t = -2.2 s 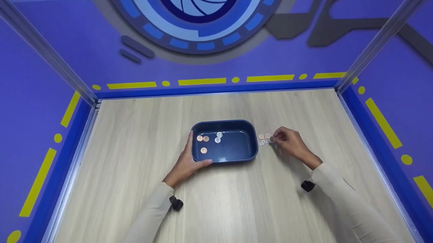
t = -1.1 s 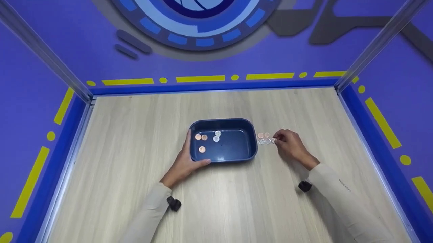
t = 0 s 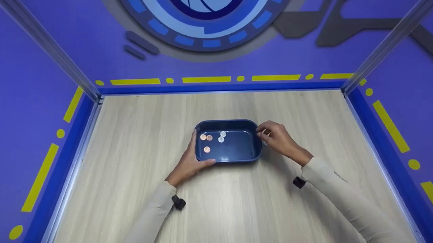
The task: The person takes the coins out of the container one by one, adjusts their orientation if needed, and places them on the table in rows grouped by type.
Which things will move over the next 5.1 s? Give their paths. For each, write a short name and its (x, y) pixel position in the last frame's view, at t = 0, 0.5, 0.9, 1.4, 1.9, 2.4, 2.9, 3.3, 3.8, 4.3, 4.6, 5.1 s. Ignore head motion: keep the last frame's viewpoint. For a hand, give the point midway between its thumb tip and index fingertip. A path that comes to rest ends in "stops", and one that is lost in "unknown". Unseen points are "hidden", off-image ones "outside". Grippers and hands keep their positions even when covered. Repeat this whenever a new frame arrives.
silver coin: (221, 140) (221, 140) (221, 140) (221, 140) (221, 140) (220, 139) (220, 139) (224, 138) (239, 136) (254, 134) (261, 135) (272, 137)
right hand: (259, 135) (245, 138) (237, 140) (230, 142) (225, 142) (221, 141) (223, 141) (225, 142) (241, 137) (255, 136) (262, 138) (273, 139)

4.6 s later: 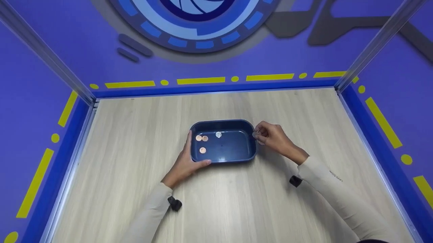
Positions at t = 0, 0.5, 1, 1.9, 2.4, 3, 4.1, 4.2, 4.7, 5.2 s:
silver coin: (256, 134) (267, 136) (276, 139) (282, 140) (281, 141) hidden hidden hidden (280, 141) (280, 141)
right hand: (257, 137) (268, 138) (278, 142) (284, 143) (283, 143) (273, 136) (239, 134) (237, 135) (226, 140) (222, 149)

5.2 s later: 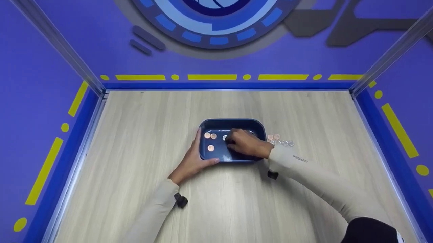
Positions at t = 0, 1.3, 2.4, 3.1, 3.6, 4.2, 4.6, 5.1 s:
silver coin: (225, 138) (225, 137) (255, 133) (271, 134) (282, 135) stops
right hand: (230, 148) (227, 143) (257, 136) (273, 135) (286, 138) (285, 139) (284, 137) (266, 134)

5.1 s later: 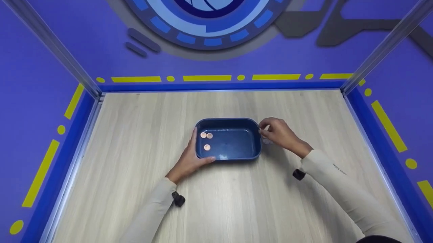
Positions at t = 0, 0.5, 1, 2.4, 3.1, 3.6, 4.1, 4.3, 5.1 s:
darker copper coin: (210, 136) (210, 136) (210, 136) (210, 135) (209, 135) (210, 137) (211, 138) (213, 139) (231, 138)
right hand: (261, 132) (235, 133) (223, 138) (213, 139) (212, 139) (212, 140) (215, 145) (217, 145) (235, 140)

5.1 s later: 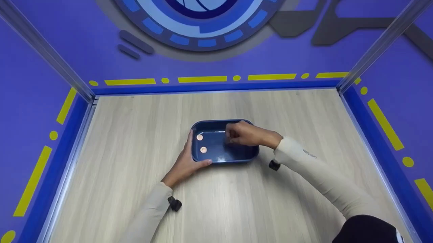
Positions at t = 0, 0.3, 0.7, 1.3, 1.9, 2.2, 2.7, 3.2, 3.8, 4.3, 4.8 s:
darker copper coin: (227, 140) (235, 141) (246, 141) (257, 141) (271, 139) (277, 139) (281, 137) (277, 135) (275, 134) (272, 134) (278, 134)
right hand: (232, 142) (238, 143) (247, 144) (260, 143) (274, 140) (280, 140) (284, 138) (278, 136) (276, 136) (274, 136) (281, 137)

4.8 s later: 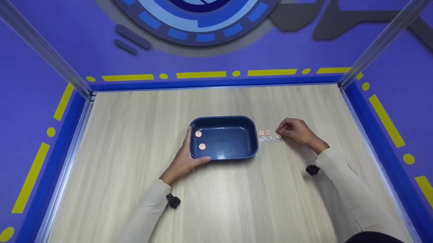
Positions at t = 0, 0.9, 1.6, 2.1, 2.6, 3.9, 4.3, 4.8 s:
bright copper coin: (202, 146) (202, 146) (202, 146) (202, 146) (202, 146) (216, 141) (226, 136) (239, 130)
right hand: (281, 133) (258, 129) (222, 140) (213, 148) (207, 149) (217, 143) (229, 138) (241, 132)

